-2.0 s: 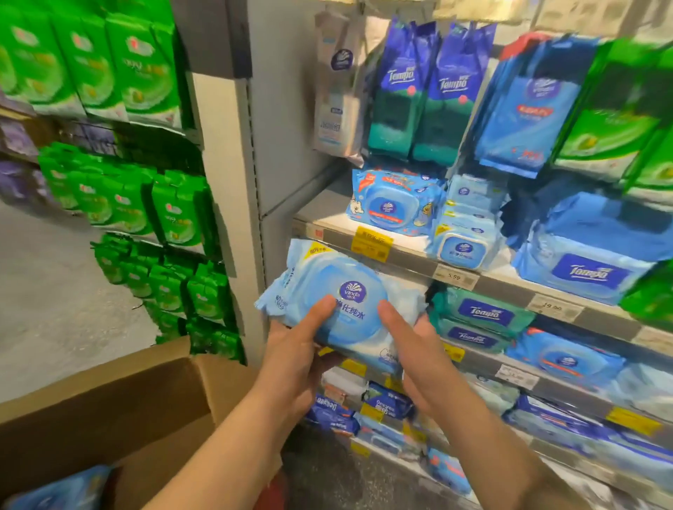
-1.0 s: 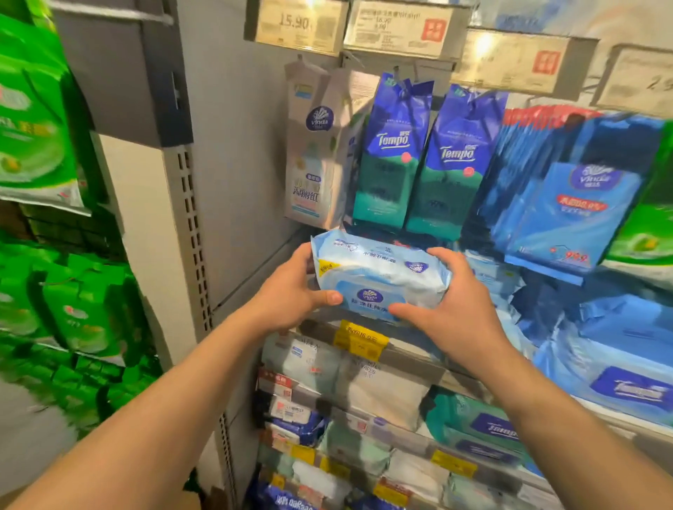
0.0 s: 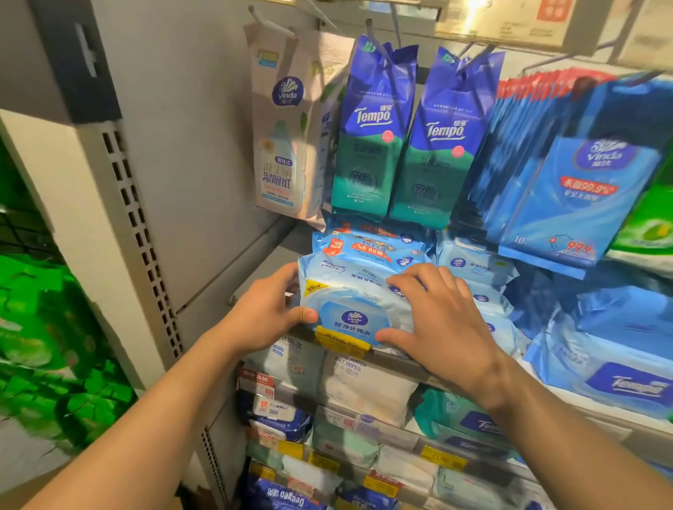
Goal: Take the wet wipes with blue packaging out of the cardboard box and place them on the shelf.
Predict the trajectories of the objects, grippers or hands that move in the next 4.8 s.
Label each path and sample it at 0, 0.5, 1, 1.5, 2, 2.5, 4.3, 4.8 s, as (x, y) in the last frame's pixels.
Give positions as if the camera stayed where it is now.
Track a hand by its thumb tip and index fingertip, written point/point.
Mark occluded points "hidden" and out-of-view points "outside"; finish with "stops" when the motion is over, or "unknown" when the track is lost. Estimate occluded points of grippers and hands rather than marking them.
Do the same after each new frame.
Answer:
blue cartoon wet wipes pack: hidden hidden hidden outside outside outside (246, 333) (262, 288)
left hand: (318, 314)/(312, 266) (327, 308)/(324, 280) (317, 344)/(303, 303) outside unknown
right hand: (373, 337)/(388, 282) (371, 325)/(389, 263) (362, 347)/(367, 294) outside outside outside unknown

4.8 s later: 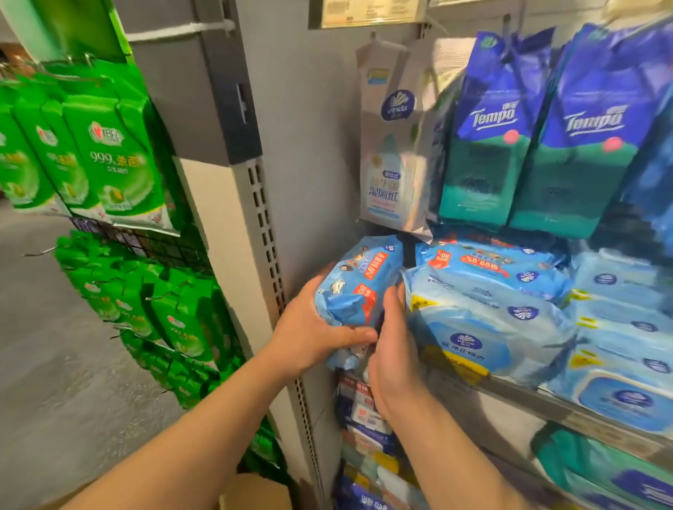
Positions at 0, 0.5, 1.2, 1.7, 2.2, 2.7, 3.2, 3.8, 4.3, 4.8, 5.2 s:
blue cartoon wet wipes pack: (368, 300) (377, 266) (397, 244) stops
blue cartoon wet wipes pack: outside outside outside outside outside outside outside outside outside (307, 349) (355, 274)

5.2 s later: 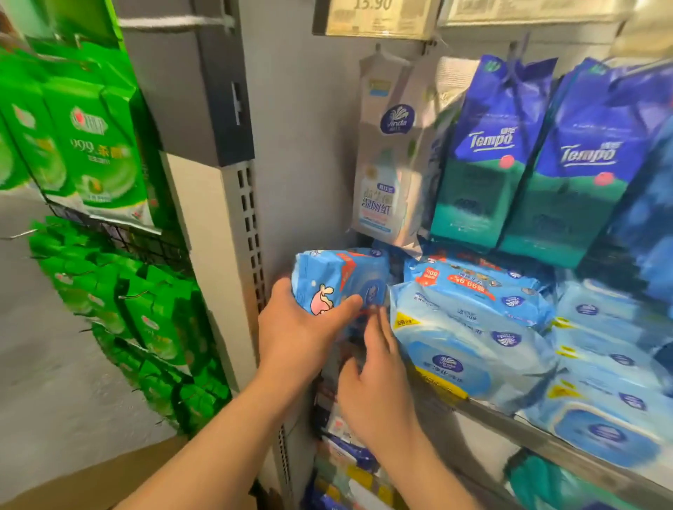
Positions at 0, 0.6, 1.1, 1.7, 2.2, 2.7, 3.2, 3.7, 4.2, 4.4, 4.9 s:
blue cartoon wet wipes pack: (342, 286) (368, 275) (376, 282) (376, 282) hidden hidden hidden hidden hidden hidden hidden
open cardboard box: (110, 482) (110, 482) (110, 482) (110, 482) (110, 482) (110, 482) outside outside hidden hidden hidden
left hand: (361, 299)/(318, 287) (387, 295)/(366, 311) (372, 308)/(350, 301) outside/(30, 446) unknown
right hand: (356, 352)/(374, 296) (373, 363)/(370, 325) (361, 377)/(367, 340) (100, 481)/(152, 407) unknown

